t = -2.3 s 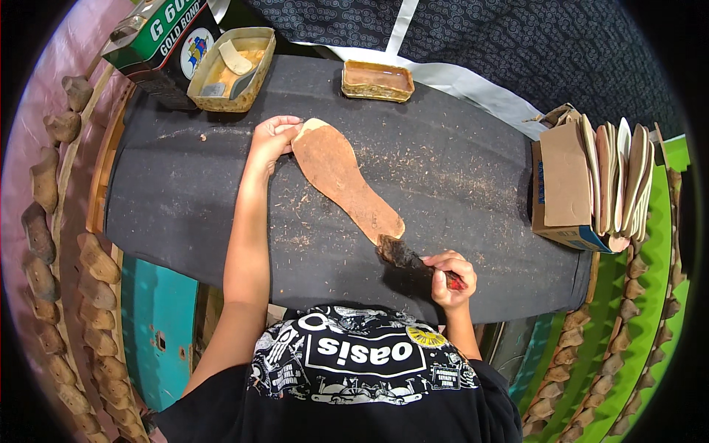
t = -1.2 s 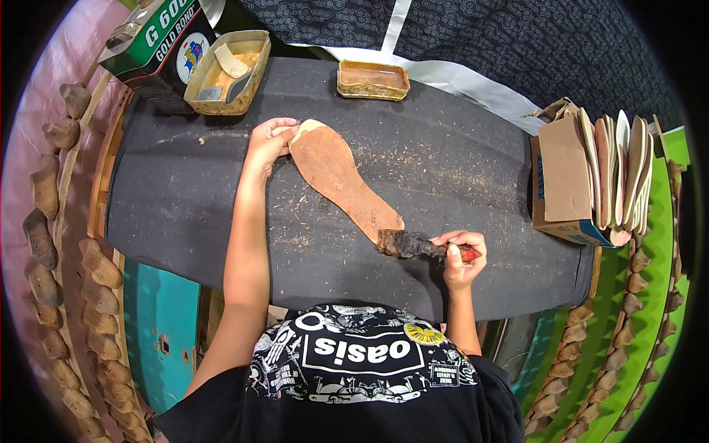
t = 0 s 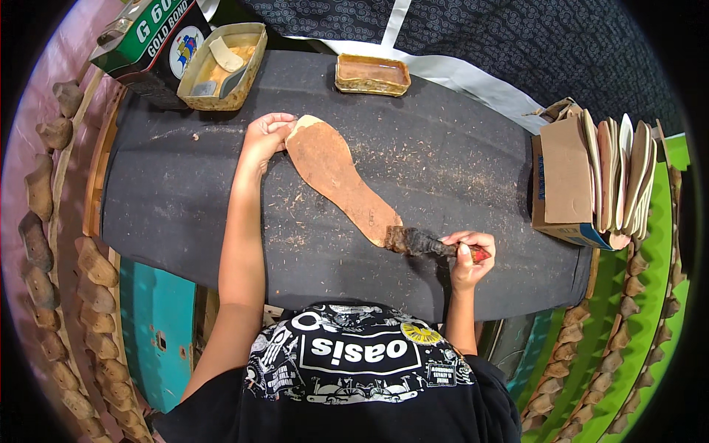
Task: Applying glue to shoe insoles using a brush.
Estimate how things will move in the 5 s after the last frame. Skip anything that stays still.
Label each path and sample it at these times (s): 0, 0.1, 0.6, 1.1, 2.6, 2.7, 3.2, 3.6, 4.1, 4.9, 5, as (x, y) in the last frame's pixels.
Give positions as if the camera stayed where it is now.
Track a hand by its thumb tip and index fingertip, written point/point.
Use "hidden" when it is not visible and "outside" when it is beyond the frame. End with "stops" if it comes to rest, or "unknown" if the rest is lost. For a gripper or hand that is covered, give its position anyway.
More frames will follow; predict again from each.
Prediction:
red-handled glue brush: (436, 246) (445, 240) (457, 201) (408, 76) (396, 79) stops
tan shoe insole: (340, 183) (343, 178) (340, 178) (339, 179) (343, 177) (343, 176) (343, 186) (345, 191) (312, 225) (191, 399) (203, 407)
left hand: (295, 122)/(293, 119) (295, 122)/(293, 120) (294, 122)/(292, 118) (295, 124)/(295, 120) (291, 117)/(291, 114) (290, 117)/(291, 114) (298, 119)/(300, 113) (303, 119)/(304, 110) (277, 120)/(281, 101) (156, 378)/(153, 365) (172, 397)/(170, 386)
right hand: (466, 244)/(472, 239) (472, 238)/(476, 234) (495, 198)/(496, 194) (446, 80)/(435, 79) (421, 112)/(424, 127) (396, 107)/(393, 122) (333, 105)/(333, 118) (333, 109)/(337, 118) (325, 106)/(329, 116) (153, 344)/(160, 345) (164, 366)/(170, 366)

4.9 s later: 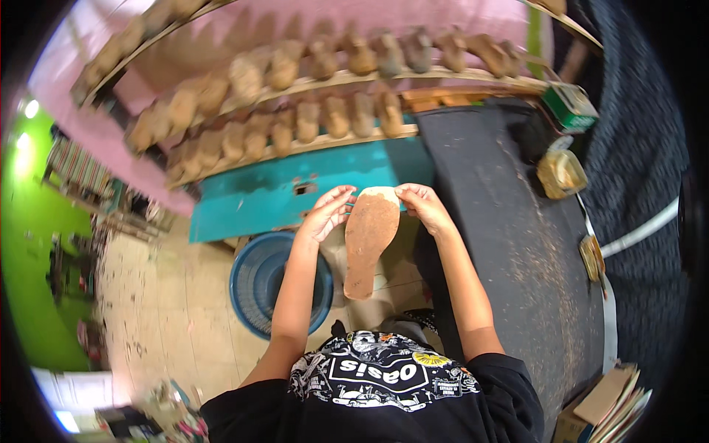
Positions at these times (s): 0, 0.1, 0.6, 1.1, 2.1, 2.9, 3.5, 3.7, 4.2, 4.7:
tan shoe insole: (368, 239) (333, 252) (278, 285) (291, 288) (287, 286) hidden hidden hidden hidden hidden
left hand: (348, 195)/(355, 191) (310, 214)/(317, 210) (264, 292)/(265, 291) (296, 316)/(293, 315) (336, 280)/(336, 263) (546, 389)/(564, 385) (578, 427)/(589, 424) (587, 430)/(598, 425) (593, 433)/(605, 428) (599, 427)/(609, 418)
right hand: (400, 191)/(396, 197) (360, 203)/(357, 209) (293, 250)/(294, 255) (302, 263)/(302, 265) (369, 274)/(369, 262) (548, 416)/(556, 414) outside outside unknown

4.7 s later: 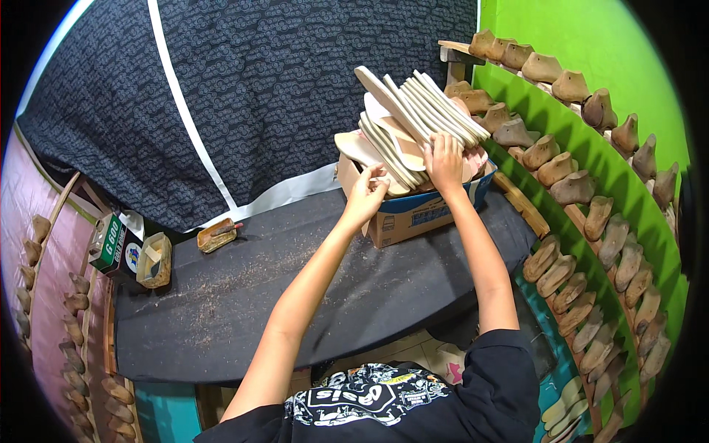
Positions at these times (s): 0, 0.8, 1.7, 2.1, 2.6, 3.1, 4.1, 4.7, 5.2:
red-handled glue brush: (226, 230) (226, 230) (226, 230) (232, 229) (223, 223) (230, 224) (214, 286) (211, 300) (210, 303)
tan shoe insole: (392, 104) (271, 200) (240, 295) (238, 295) (239, 296) (238, 296) (237, 304) (235, 298) (235, 298)
left hand: (388, 182)/(382, 166) (221, 225)/(226, 209) (204, 291)/(209, 294) (203, 289)/(209, 293) (204, 288)/(211, 292) (205, 288)/(211, 293) (205, 292)/(212, 294) stops
right hand: (427, 146)/(433, 138) (334, 197)/(334, 189) (255, 240)/(266, 233) (240, 222)/(249, 218) (230, 223)/(232, 219) (240, 227)/(241, 221) (233, 279)/(232, 276) (223, 300)/(222, 293) (220, 306)/(220, 296)

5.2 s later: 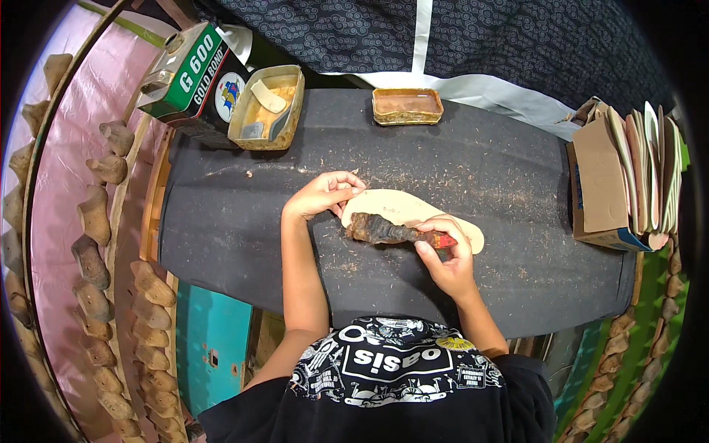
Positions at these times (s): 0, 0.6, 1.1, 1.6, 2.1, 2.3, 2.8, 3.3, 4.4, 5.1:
red-handled glue brush: (400, 233) (402, 235) (427, 239) (411, 239) (468, 234) (429, 229) (436, 228) (417, 224) (469, 229) (413, 223)
tan shoe insole: (411, 216) (412, 218) (410, 220) (412, 219) (411, 218) (410, 218) (411, 217) (410, 213) (410, 225) (407, 234)
left hand: (359, 191)/(363, 190) (362, 193)/(367, 198) (362, 197)/(366, 205) (364, 195)/(366, 205) unknown
right hand: (418, 245)/(424, 229) (413, 246)/(425, 230) (440, 239)/(450, 232) (433, 236)/(440, 229) (488, 225)/(495, 217) (459, 220)/(464, 215) (457, 219)/(464, 215) (449, 218)/(455, 214) (491, 219)/(495, 214) (441, 218)/(437, 213)

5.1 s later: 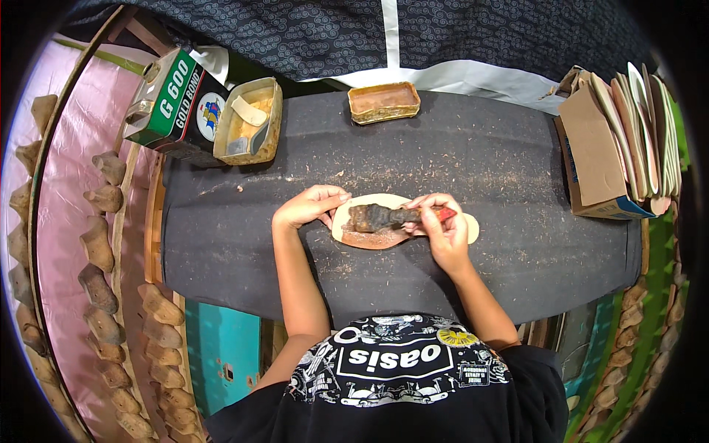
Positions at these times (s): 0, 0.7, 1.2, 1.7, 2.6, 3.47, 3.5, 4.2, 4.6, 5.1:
red-handled glue brush: (400, 217) (454, 165) (410, 96) (429, 131) (396, 203) (429, 194) (437, 194) (424, 192) (455, 187) (398, 195)
tan shoe insole: (399, 229) (398, 210) (397, 202) (400, 207) (394, 218) (398, 211) stops
right hand: (427, 209)/(424, 204) (492, 164)/(484, 160) (424, 92)/(423, 92) (470, 131)/(461, 127) (433, 192)/(430, 190) (461, 175)/(459, 177) (467, 174)/(465, 177) (445, 180)/(456, 176) (472, 174)/(482, 173) (417, 192)/(426, 185)

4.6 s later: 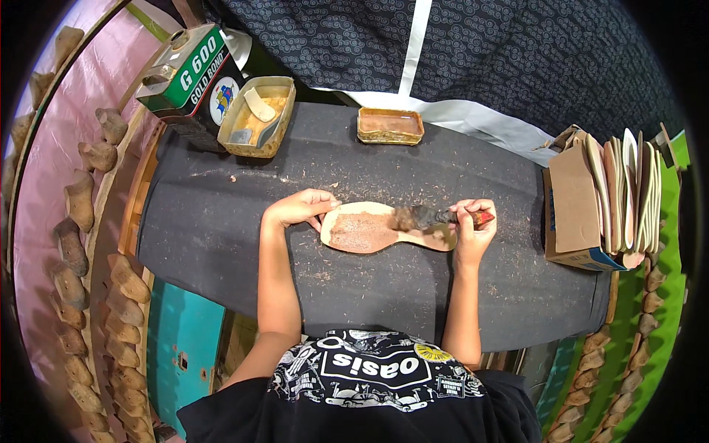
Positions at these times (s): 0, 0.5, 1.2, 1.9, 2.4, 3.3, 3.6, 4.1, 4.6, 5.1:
red-handled glue brush: (441, 217) (388, 215) (390, 212) (417, 210) (410, 205) (426, 128) (413, 121) (439, 139) (429, 210) (451, 221)
right hand: (459, 208)/(469, 208) (406, 216)/(416, 210) (407, 212)/(418, 208) (433, 204)/(441, 203) (434, 202)/(442, 201) (445, 134)/(439, 132) (425, 119)/(423, 121) (482, 154)/(468, 147) (475, 206)/(463, 205) (490, 211)/(478, 215)

